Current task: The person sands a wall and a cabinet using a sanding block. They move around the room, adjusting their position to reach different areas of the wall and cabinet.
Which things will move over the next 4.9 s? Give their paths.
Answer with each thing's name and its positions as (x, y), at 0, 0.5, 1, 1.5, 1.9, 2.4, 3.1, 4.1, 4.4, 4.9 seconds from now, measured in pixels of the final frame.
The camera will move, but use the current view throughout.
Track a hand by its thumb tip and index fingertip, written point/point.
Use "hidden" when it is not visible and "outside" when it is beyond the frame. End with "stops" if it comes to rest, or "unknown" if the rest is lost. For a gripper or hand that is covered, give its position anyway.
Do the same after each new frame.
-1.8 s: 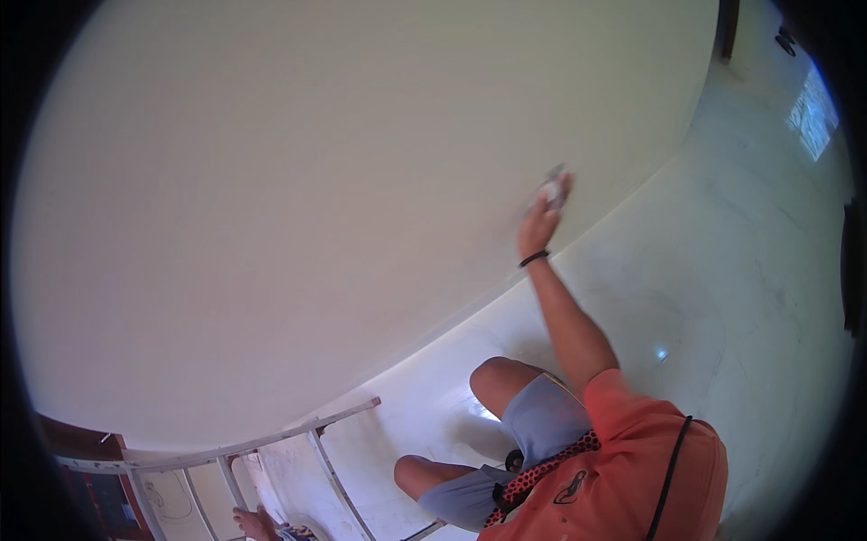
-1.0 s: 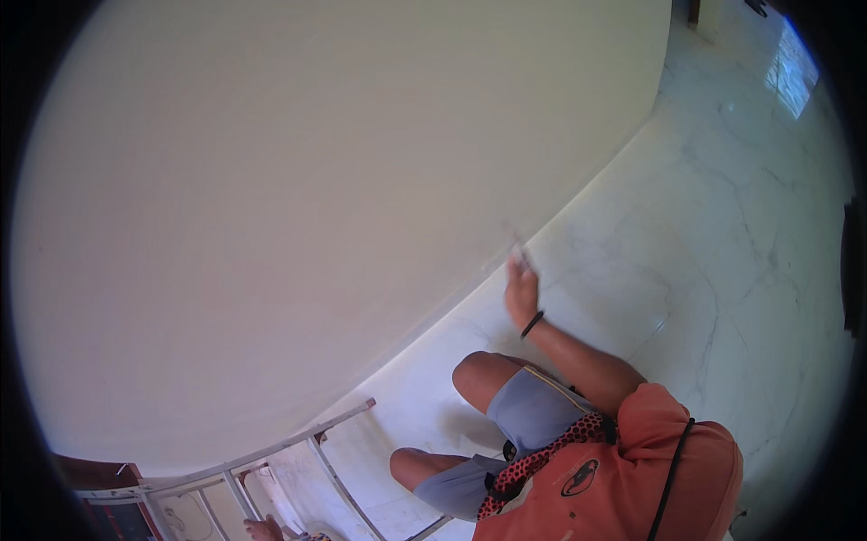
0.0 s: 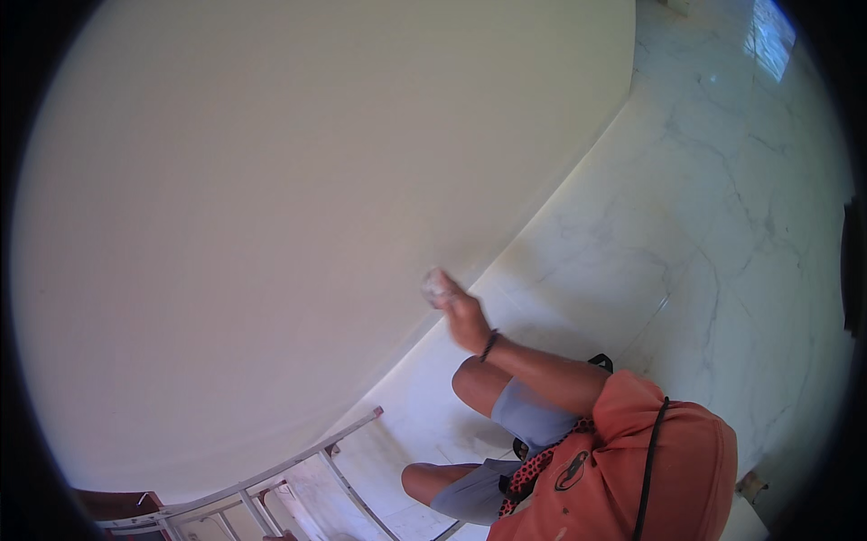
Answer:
sandpaper sheet: (435, 287) (539, 140) (594, 248) (575, 38) outside outside hidden (87, 58) (75, 162) (164, 330)
right hand: (445, 293)/(445, 268) (535, 149)/(550, 133) (599, 235)/(593, 241) (581, 64)/(571, 62) outside outside unknown

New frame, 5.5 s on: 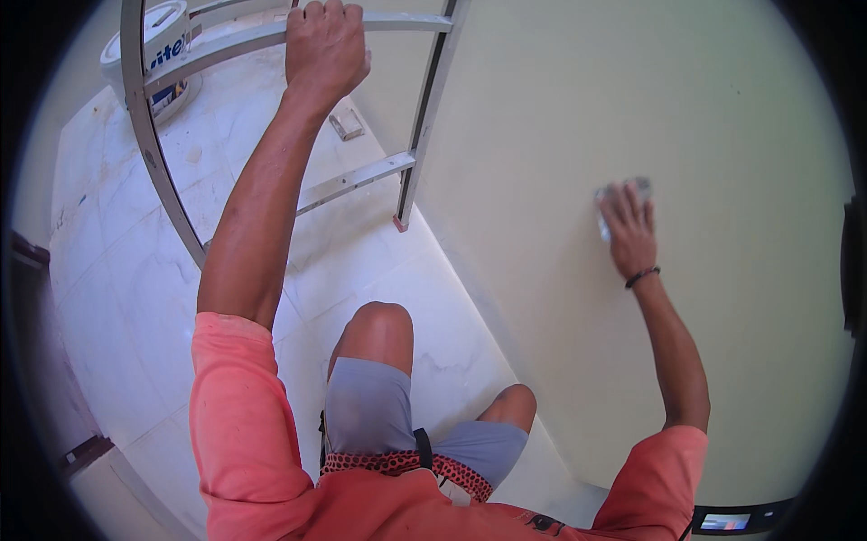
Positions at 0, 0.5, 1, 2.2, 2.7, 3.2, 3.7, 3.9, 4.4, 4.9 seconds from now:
sandpaper sheet: (623, 203) (565, 136) (501, 77) (540, 314) (603, 293) (529, 321) (421, 325) (412, 319) (378, 342) (363, 314)
left hand: (360, 43)/(353, 24) (360, 33)/(357, 22) (374, 32)/(364, 21) (354, 49)/(346, 21) (344, 54)/(335, 19) (360, 67)/(350, 29) (265, 401)/(260, 396) (285, 492)/(282, 490) (314, 507)/(306, 505) (365, 520)/(360, 521)
right hand: (622, 231)/(606, 202) (556, 172)/(541, 147) (493, 109)/(487, 98) (533, 330)/(524, 314) (587, 321)/(583, 293) (519, 341)/(504, 323) (436, 333)/(414, 323) (425, 327)/(403, 318) (397, 348)/(374, 338) (391, 318)/(354, 309)

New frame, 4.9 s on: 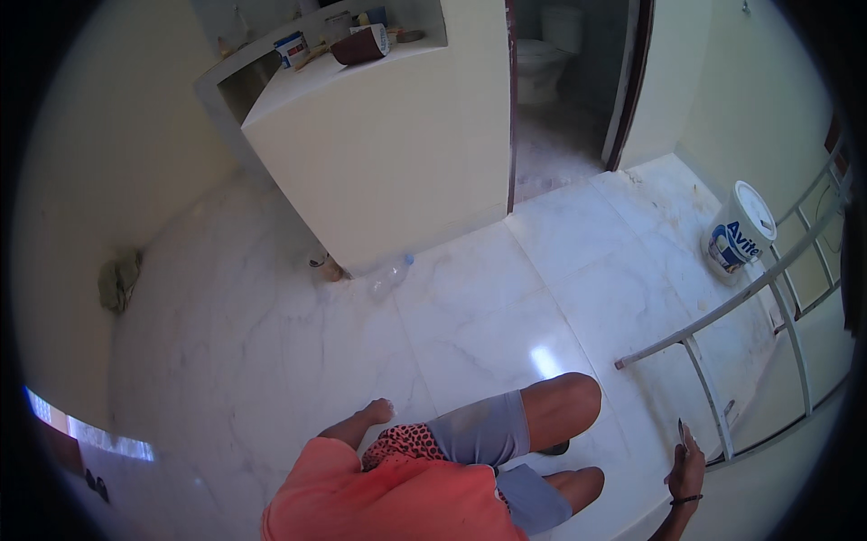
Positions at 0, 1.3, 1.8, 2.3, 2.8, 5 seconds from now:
sandpaper sheet: (683, 433) (626, 405) (660, 482) outside (625, 460) (472, 253)
left hand: (394, 419)/(390, 413) (444, 279)/(446, 269) (462, 260)/(468, 249) (543, 332)/(558, 324) (388, 280)/(395, 264) (238, 222)/(232, 210)
right hand: (679, 451)/(686, 427) (625, 419)/(631, 401) (644, 482)/(662, 465) outside (614, 474)/(625, 455) (467, 255)/(469, 260)

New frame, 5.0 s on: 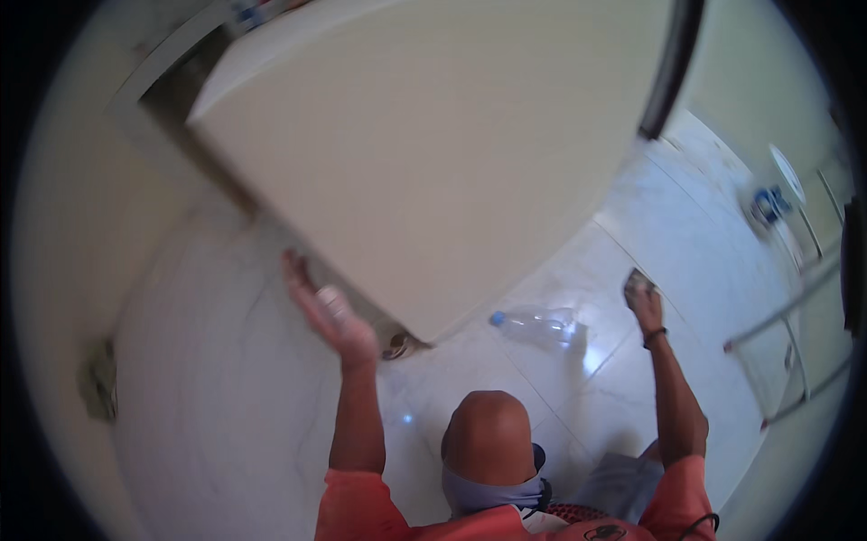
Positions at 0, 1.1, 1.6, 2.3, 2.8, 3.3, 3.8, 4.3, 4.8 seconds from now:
sandpaper sheet: (637, 284) (517, 257) (490, 269) (551, 235) (510, 254) (563, 227) (539, 240) (499, 267) (499, 262)
left hand: (339, 285)/(302, 252) (279, 477)/(191, 436) (475, 405)/(427, 328) (457, 411)/(434, 332) (482, 401)/(441, 324) (462, 429)/(421, 349) (477, 416)/(449, 344) (487, 385)/(489, 314) (494, 380)/(495, 316)
right hand: (637, 288)/(627, 290) (494, 256)/(514, 246) (483, 266)/(502, 252) (544, 233)/(537, 241) (502, 253)/(496, 261) (561, 220)/(547, 228) (531, 239)/(526, 241) (512, 252)/(502, 254) (507, 249)/(501, 249)

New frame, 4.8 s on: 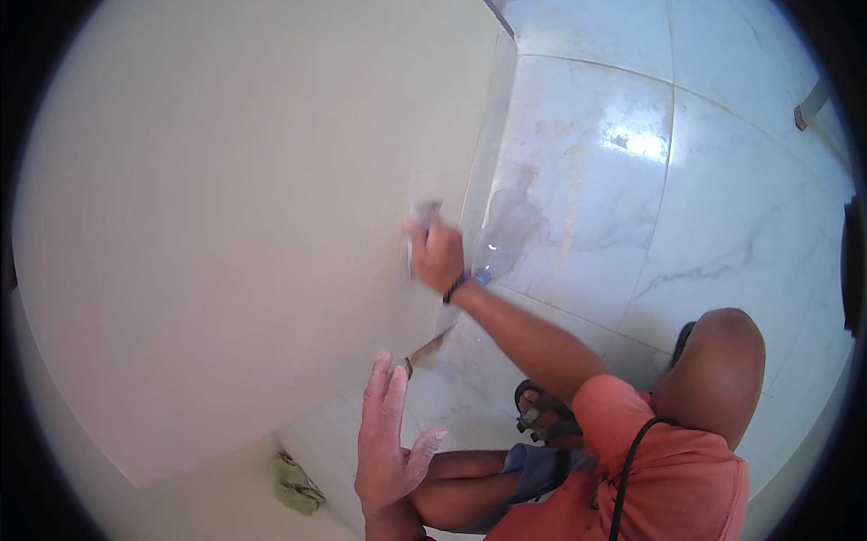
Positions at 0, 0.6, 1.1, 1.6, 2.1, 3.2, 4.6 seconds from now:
sandpaper sheet: (424, 223) (455, 99) (443, 146) (419, 202) (425, 146) (522, 84) (426, 183)
left hand: (439, 432)/(392, 373) (434, 435)/(387, 377) (444, 436)/(399, 374) (464, 428)/(435, 363) (473, 418)/(450, 350) (456, 465)/(431, 409) (455, 461)/(426, 402)
right hand: (415, 208)/(419, 203) (444, 93)/(444, 117) (432, 147)/(438, 153) (415, 183)/(418, 186) (415, 128)/(418, 134) (507, 73)/(510, 79) (430, 198)/(431, 172)

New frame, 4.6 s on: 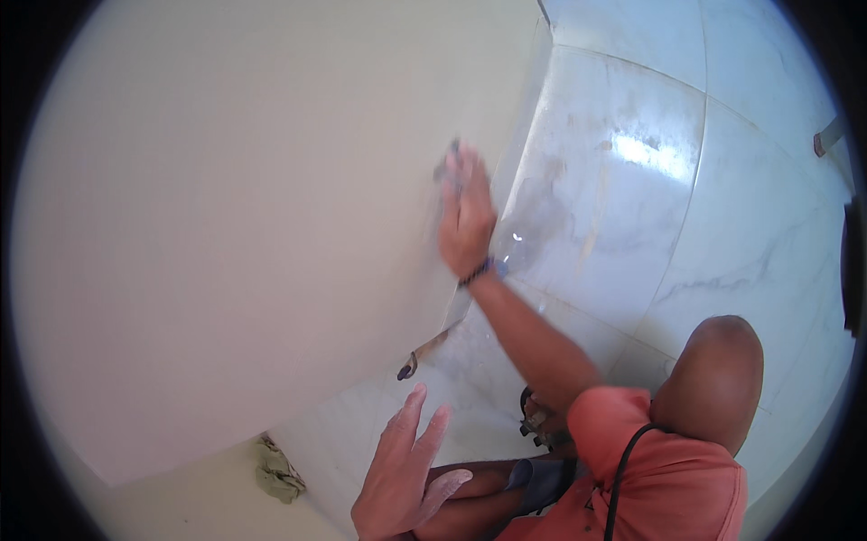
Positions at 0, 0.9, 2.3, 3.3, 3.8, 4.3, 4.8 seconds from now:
sandpaper sheet: (452, 165) (457, 217) (532, 145) (448, 229) (356, 269) (413, 256) (510, 221)
left hand: (471, 470)/(444, 407) (488, 472)/(475, 405) (532, 498)/(534, 433) (472, 508)/(458, 455) (481, 506)/(475, 451) (469, 492)/(454, 437) (437, 380)/(395, 315)
right hand: (456, 182)/(459, 154) (430, 250)/(431, 215) (516, 175)/(517, 154) (432, 275)/(419, 242) (418, 280)/(397, 252) (431, 275)/(407, 253) (549, 205)/(521, 186)

